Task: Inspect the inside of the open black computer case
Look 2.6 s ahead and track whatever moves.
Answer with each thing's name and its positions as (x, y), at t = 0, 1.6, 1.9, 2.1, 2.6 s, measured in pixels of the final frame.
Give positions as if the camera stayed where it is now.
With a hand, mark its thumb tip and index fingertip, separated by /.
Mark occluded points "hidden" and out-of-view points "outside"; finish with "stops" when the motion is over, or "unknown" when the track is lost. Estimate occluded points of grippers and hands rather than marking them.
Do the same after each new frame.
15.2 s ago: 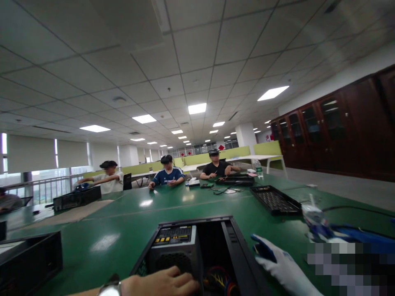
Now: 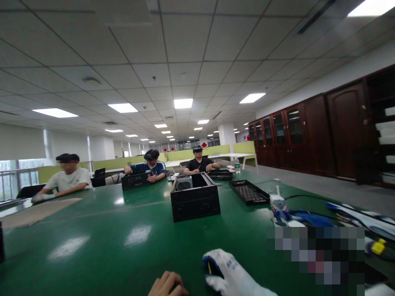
open black computer case: (194, 198) (196, 206) (194, 217) (193, 222) (186, 255)
right hand: (211, 279)/(205, 258) (237, 225)/(236, 219) (235, 227)/(233, 222) (231, 233)/(231, 223) (225, 238)/(225, 232)

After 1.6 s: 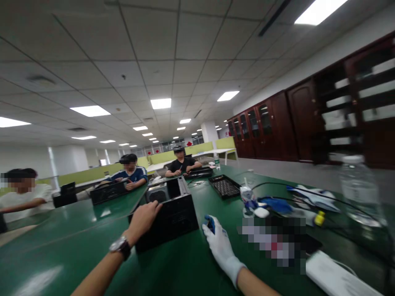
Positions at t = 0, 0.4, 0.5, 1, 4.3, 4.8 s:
open black computer case: (164, 212) (157, 227) (154, 234) (132, 278) (138, 250) (157, 217)
right hand: (206, 225)/(207, 218) (204, 227)/(204, 221) (200, 234)/(201, 224) (191, 242)/(194, 234) outside/(258, 277) unknown

